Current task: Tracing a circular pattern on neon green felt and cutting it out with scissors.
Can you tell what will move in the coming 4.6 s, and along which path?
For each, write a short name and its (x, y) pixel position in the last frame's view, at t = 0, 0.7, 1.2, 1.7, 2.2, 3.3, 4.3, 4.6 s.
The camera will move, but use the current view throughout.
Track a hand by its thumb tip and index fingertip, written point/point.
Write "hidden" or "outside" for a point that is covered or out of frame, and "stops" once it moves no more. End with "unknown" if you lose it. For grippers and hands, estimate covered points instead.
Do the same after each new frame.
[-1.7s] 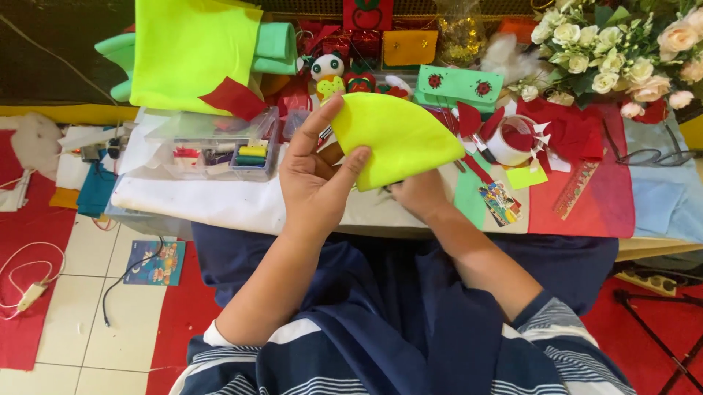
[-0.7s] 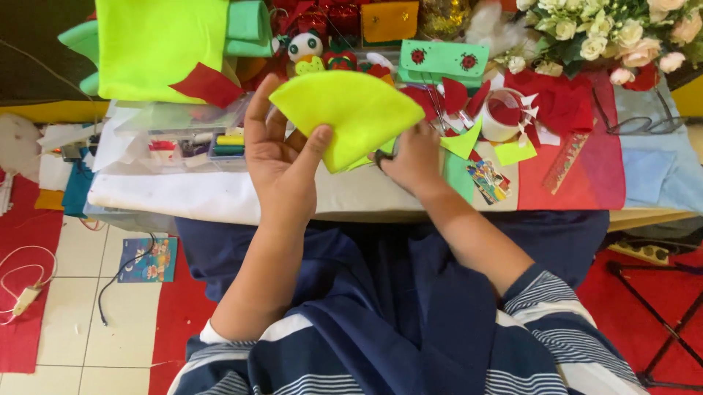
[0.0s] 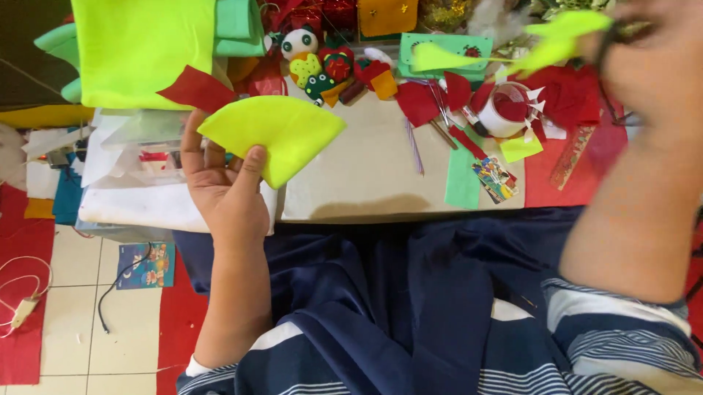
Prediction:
neon green felt circle: (275, 134) (364, 145) (441, 151) (414, 147) (417, 143) (381, 167) (380, 147) (389, 150)
black-handled scissors: (604, 46) (591, 136) (553, 140) stops
neon green felt scraps: (560, 38) (586, 134) (579, 130) stops
left hand: (262, 150)/(201, 117) (342, 155)/(299, 106) (415, 167)/(381, 111) (321, 129)/(293, 87) (363, 168)/(311, 102) (336, 156)/(315, 138) (332, 97)/(330, 83) (324, 103)/(303, 74)
right hand: (585, 49)/(608, 21) (563, 147)/(605, 132) (493, 202)/(481, 122) (472, 167)/(503, 113) (483, 137)/(493, 119) (421, 146)/(431, 133) (421, 126)/(422, 77) (431, 140)/(439, 99)

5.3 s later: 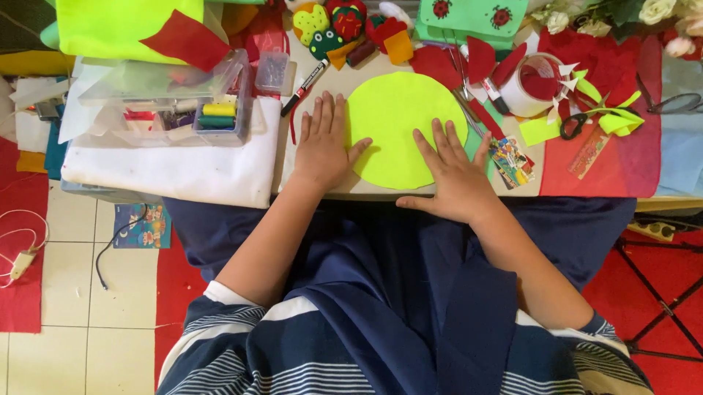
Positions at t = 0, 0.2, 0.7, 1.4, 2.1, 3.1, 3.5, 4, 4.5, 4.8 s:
neon green felt circle: (404, 129) (401, 129) (401, 129) (382, 133) (383, 126) stops
large neon green felt sheet: (121, 27) (121, 27) (121, 27) (121, 27) (121, 27) (121, 27) (121, 27) (121, 27) (121, 27) outside
neon green felt scraps: (613, 114) (613, 114) (613, 114) (613, 114) (613, 114) (623, 106) (694, 95) (599, 111) stops
red felt rectangle: (186, 41) (186, 41) (186, 41) (186, 41) (204, 46) (280, 60) stops
left hand: (370, 140)/(340, 103) (365, 137)/(338, 98) (376, 177)/(356, 128) (411, 160)/(408, 94) (187, 52)/(180, 49) (221, 129)/(216, 91) (144, 114)/(129, 80) (137, 122)/(117, 92) (85, 16)/outside (106, 22)/(60, 26)
right hand: (397, 205)/(415, 132) (451, 161)/(478, 110) (565, 168)/(572, 168) (517, 183)/(524, 181) (553, 173)/(560, 175) (653, 89)/(660, 92) outside (648, 116)/(692, 94) (653, 155)/(699, 131) (668, 182)/(700, 162)

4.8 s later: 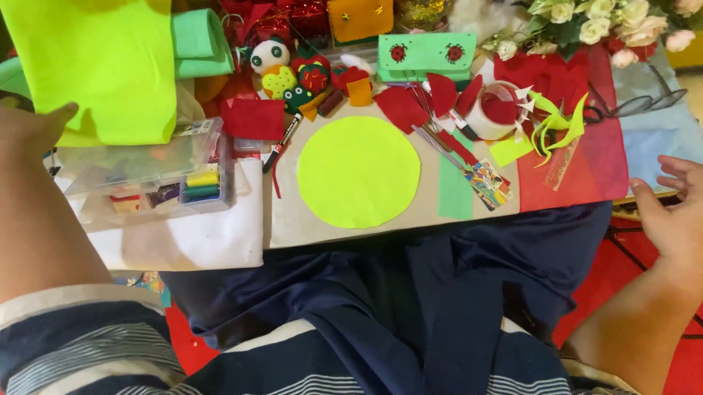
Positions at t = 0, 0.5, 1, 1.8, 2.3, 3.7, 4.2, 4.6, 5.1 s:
large neon green felt sheet: (99, 68) (67, 76) (165, 139) (432, 309) (361, 287) (333, 221) (361, 292) (358, 271) (388, 321)
left hand: (81, 106)/(37, 117) outside unknown
right hand: (637, 180)/(661, 158) (636, 174)/(652, 157) (549, 196)/(530, 152) (479, 311)/(458, 295) (498, 317)/(504, 292) (430, 297)/(407, 281) (483, 297)/(495, 253) (466, 269)/(467, 226) (494, 357)/(459, 342)

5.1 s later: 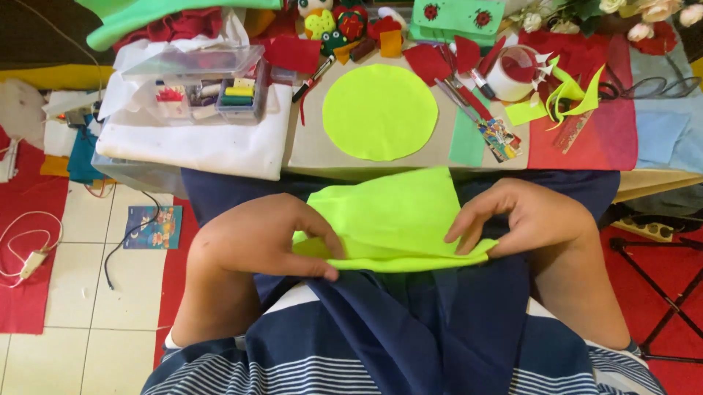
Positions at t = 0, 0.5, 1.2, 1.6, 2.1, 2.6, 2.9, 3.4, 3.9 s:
large neon green felt sheet: (390, 219) (418, 175) (355, 196) (409, 161) (321, 167) (345, 171) (360, 158) (368, 144) (360, 144)
left hand: (334, 273)/(341, 256) (330, 197)/(342, 169) (289, 139)/(297, 142) (360, 182)/(352, 124) (223, 208)/(219, 169) (324, 126)/(317, 117) (342, 146)/(362, 116) (342, 142)/(349, 113) (335, 138)/(328, 112)
right hand: (483, 253)/(453, 237) (518, 151)/(532, 132) (432, 270)/(402, 214) (474, 116)/(437, 129) (423, 191)/(414, 166) (422, 159)/(431, 123) (415, 141)/(422, 113) (433, 115)/(445, 98) (429, 110)/(449, 92)

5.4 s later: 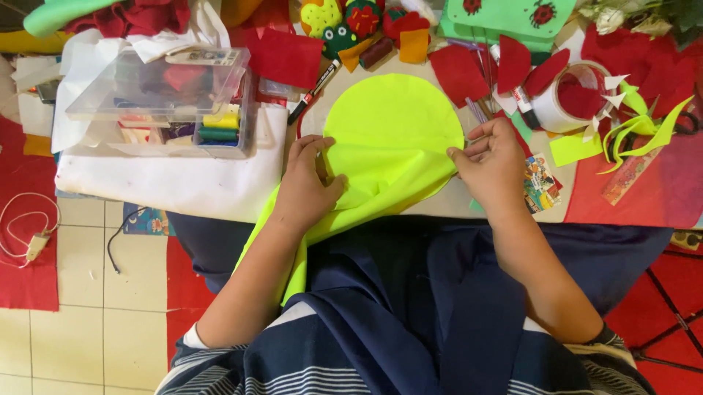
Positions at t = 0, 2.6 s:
large neon green felt sheet: (362, 192) (408, 156)
left hand: (339, 179)/(329, 144) (45, 187)/(52, 192)
right hand: (452, 149)/(473, 137) outside

